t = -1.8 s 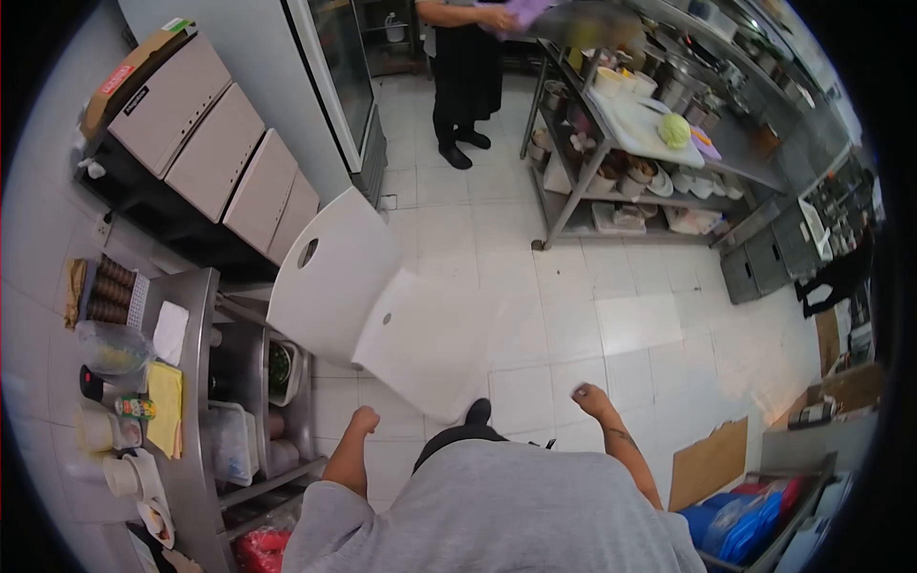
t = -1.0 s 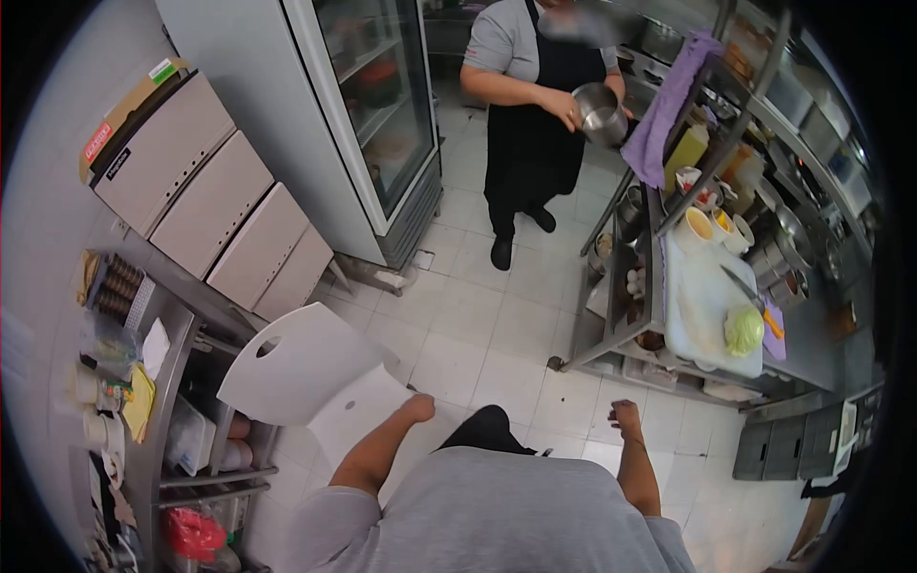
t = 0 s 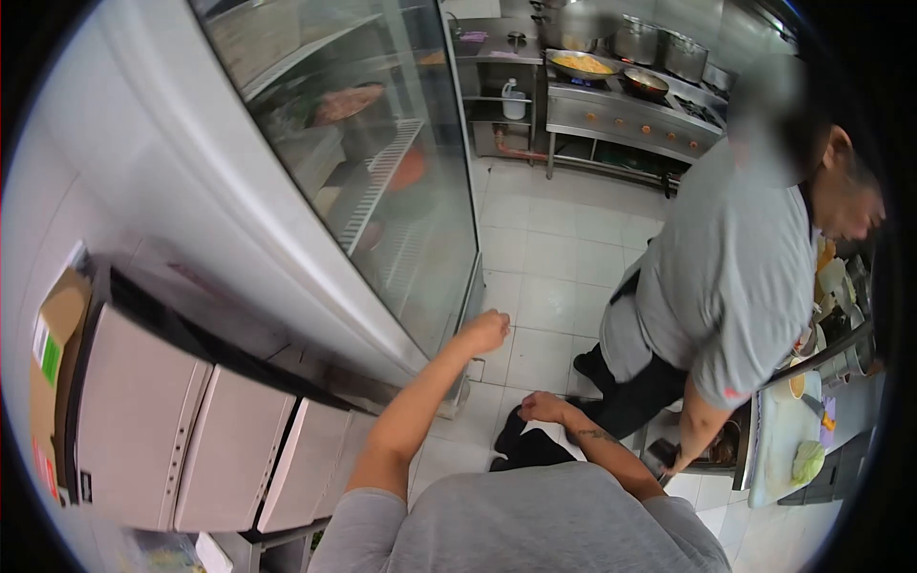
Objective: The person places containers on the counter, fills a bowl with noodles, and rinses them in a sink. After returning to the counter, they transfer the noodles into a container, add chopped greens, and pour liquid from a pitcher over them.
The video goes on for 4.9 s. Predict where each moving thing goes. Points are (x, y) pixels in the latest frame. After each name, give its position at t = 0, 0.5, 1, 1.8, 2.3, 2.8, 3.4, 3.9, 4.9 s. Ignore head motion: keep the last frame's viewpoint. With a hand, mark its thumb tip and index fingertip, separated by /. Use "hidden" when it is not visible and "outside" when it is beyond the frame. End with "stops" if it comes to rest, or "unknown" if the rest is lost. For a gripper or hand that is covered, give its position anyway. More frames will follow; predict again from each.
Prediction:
glass refrigerator door: (370, 172) (370, 172) (370, 172) (324, 148) (342, 509) (463, 530) (463, 530) (463, 530) (323, 202)
white paper tub of chopped greens: hidden hidden hidden hidden hidden hidden (228, 55) (250, 10) (550, 45)
left hand: (503, 332)/(500, 330) (478, 319)/(468, 324) (464, 291)/(465, 303) (501, 259)/(494, 270) (574, 268)/(559, 291) (566, 314)/(562, 341) (534, 318)/(529, 344) (579, 324)/(579, 347) (558, 190)/(557, 207)
right hand: (519, 412)/(524, 415) (537, 301)/(535, 306) (490, 123)/(477, 133) (455, 104)/(447, 117) (520, 86)/(515, 87) (244, 15)/(237, 16) (240, 38)/(228, 42) outside (556, 28)/(552, 23)

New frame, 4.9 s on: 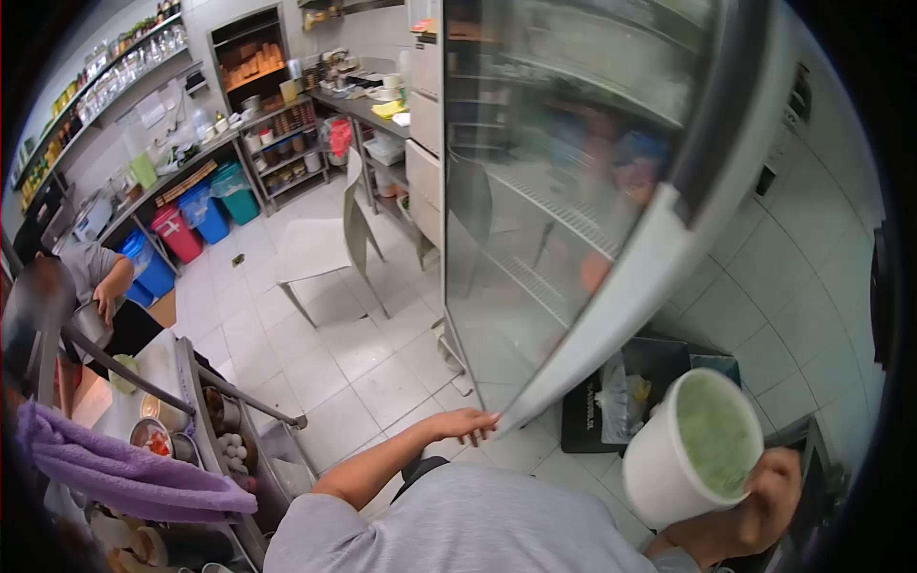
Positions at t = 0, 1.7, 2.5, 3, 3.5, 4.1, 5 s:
white paper tub of chopped greens: (692, 448) (200, 238) (219, 175) (230, 148) (236, 115) (256, 105) (250, 101)
large translucent round lid: (716, 434) (196, 232) (217, 170) (229, 144) (235, 112) (254, 101) (248, 97)
left hand: (496, 416)/(493, 431) (187, 239)/(195, 243) unknown
right hand: (738, 490)/(751, 478) (142, 152)/(134, 161) unknown

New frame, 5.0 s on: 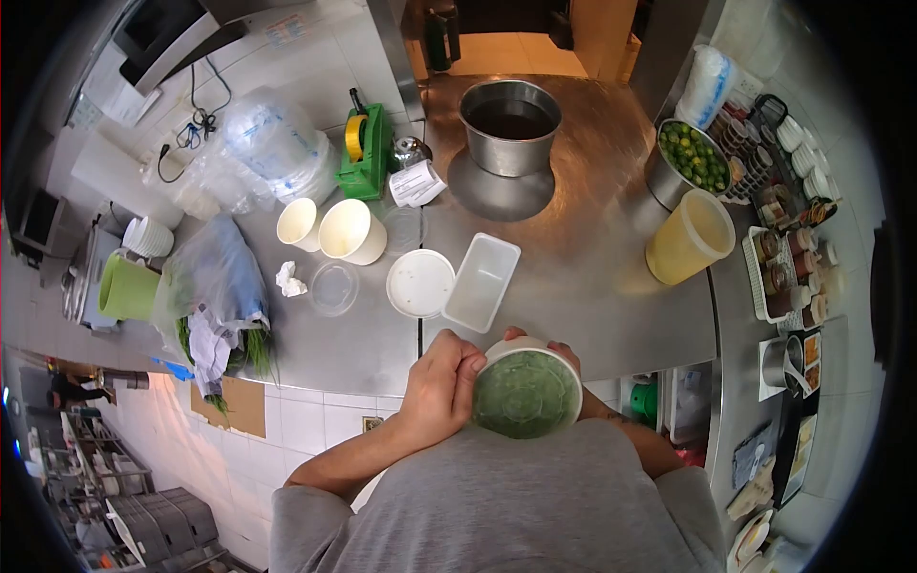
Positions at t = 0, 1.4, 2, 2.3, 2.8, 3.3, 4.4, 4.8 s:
white paper tub of chopped greens: (526, 387) (531, 354) (539, 337) (545, 309) (557, 302) (582, 276) (580, 241) (580, 240)
large translucent round lid: (524, 394) (628, 375) (589, 400) (545, 391) (368, 336) (411, 307) stops
white rectangular plastic tray: (481, 282) (481, 282) (481, 282) (481, 282) (481, 282) (512, 270) (539, 279) (539, 279)
left hand: (479, 357)/(476, 359) (532, 408)/(538, 395) (549, 452)/(541, 439) (510, 447)/(501, 440) (399, 349)/(390, 349) (497, 286)/(484, 268) (566, 247)/(589, 228) (575, 258)/(581, 235)
right hand: (549, 338)/(509, 338) (567, 319)/(524, 309) (578, 310)/(541, 304) (576, 288)/(546, 275) (584, 284)/(557, 271) (624, 252)/(594, 242) (605, 197)/(574, 193) (606, 196)/(576, 191)

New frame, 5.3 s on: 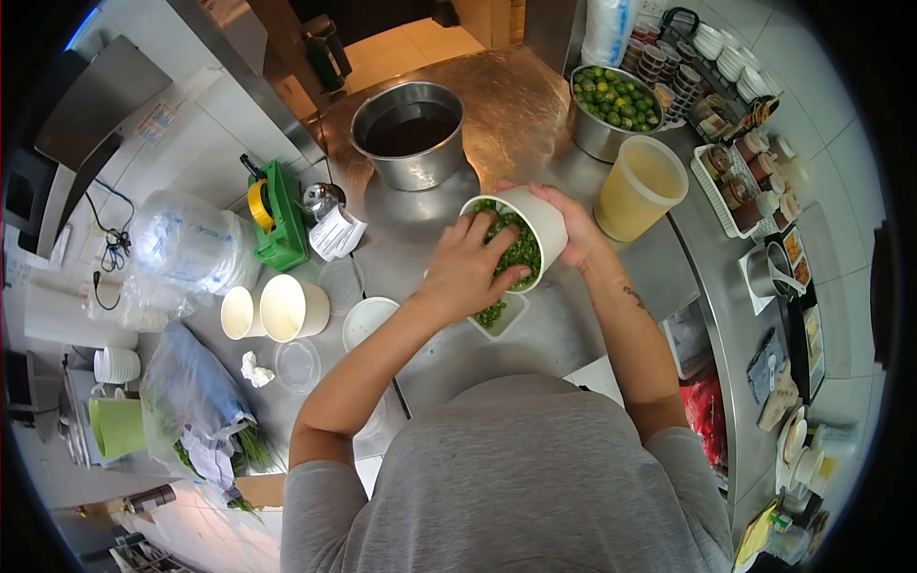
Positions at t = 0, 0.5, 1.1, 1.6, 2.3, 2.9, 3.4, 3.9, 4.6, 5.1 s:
white paper tub of chopped greens: (517, 241) (528, 239) (557, 233) (564, 257) (586, 289) (613, 305) (612, 307) (633, 275) (619, 217) (619, 217)
large translucent round lid: (371, 415) (371, 415) (371, 415) (354, 412) (514, 340) (631, 307) (626, 305) (640, 273) (622, 211) (622, 211)
tall yellow plastic container: (639, 189) (639, 189) (639, 189) (639, 189) (639, 189) (639, 189) (639, 189) (621, 185) (527, 200) (515, 216)
left hand: (516, 268)/(516, 239) (477, 272)/(482, 258) (481, 283)/(485, 278) (388, 393)/(368, 387) (440, 348)/(438, 352) (593, 294)/(605, 253) (592, 293)/(602, 256) (596, 173)/(588, 168) (460, 234)/(461, 202) (455, 305)/(452, 277)
right hand: (534, 184)/(501, 188) (558, 193)/(524, 196) (583, 220)/(542, 204) (605, 243)/(589, 230) (625, 291)/(616, 264) (648, 286)/(644, 271) (648, 290)/(645, 273) (668, 256)/(665, 244) (586, 160)/(545, 156) (573, 167)/(531, 167)

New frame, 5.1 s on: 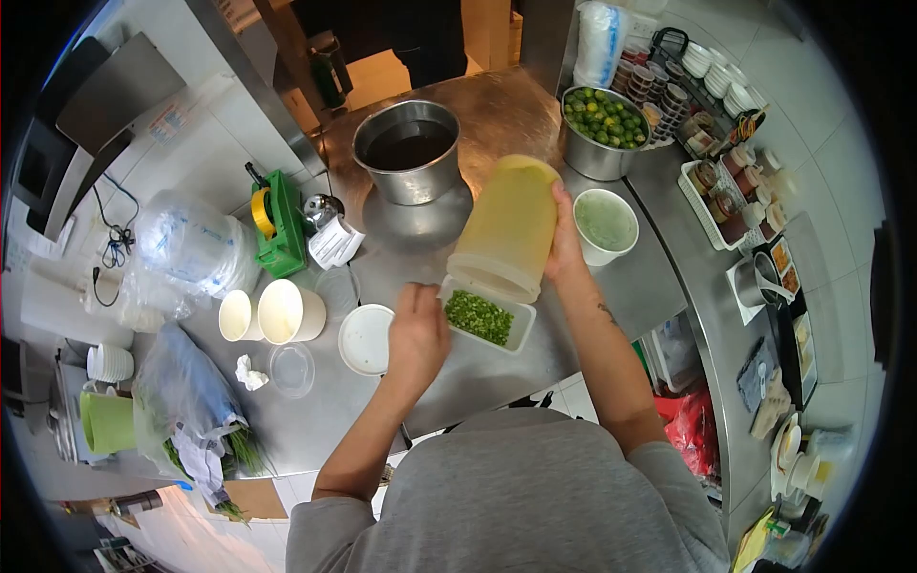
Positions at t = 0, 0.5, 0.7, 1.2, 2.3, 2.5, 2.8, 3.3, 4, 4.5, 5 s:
tall yellow plastic container: (506, 229) (499, 238) (499, 242) (500, 242) (502, 248) (503, 248) (497, 253) stops
left hand: (447, 310)/(445, 283) (530, 240)/(527, 218) (530, 249)/(525, 227) (534, 251)/(530, 230) (531, 275)/(532, 253) (530, 277)/(530, 255) (528, 261)/(523, 236) (534, 261)/(527, 237) (530, 261)/(522, 239) (529, 271)/(524, 247) (526, 265)/(518, 237)
right hand: (560, 181)/(521, 182) (549, 191)/(510, 191) (550, 196)/(513, 195) (552, 198)/(515, 196) (556, 204)/(518, 199) (558, 204)/(518, 199) (548, 206)/(511, 202) (548, 208)/(509, 204) (547, 210)/(510, 206) (553, 208)/(514, 202) (544, 206)/(510, 201)

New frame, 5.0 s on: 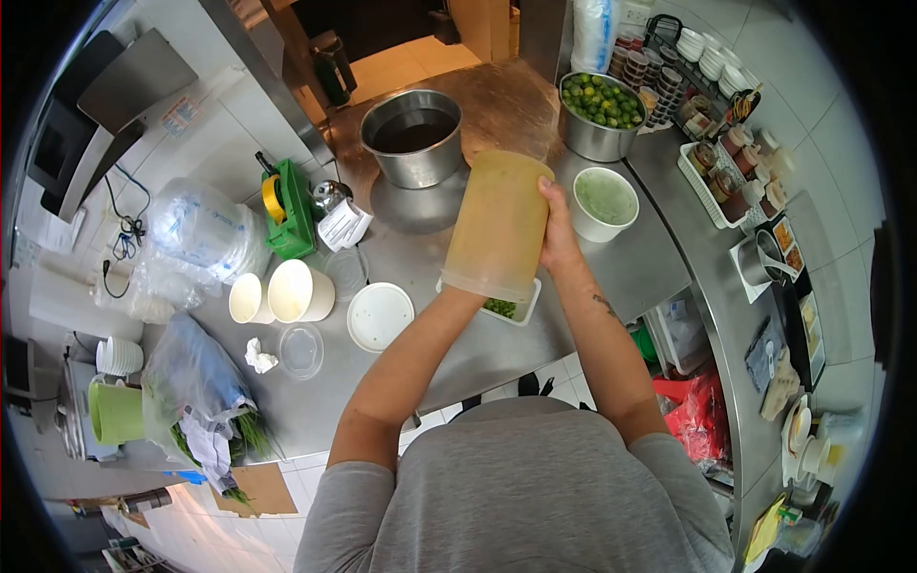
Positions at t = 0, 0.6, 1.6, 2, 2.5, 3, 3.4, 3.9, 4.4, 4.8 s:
left hand: (529, 235)/(520, 208) (527, 215)/(521, 188) (527, 231)/(525, 209) (526, 226)/(524, 201) (527, 219)/(522, 193) (496, 251)/(513, 225) (518, 225)/(518, 200) (520, 233)/(522, 207) (489, 277)/(511, 260) (479, 295)/(501, 279)

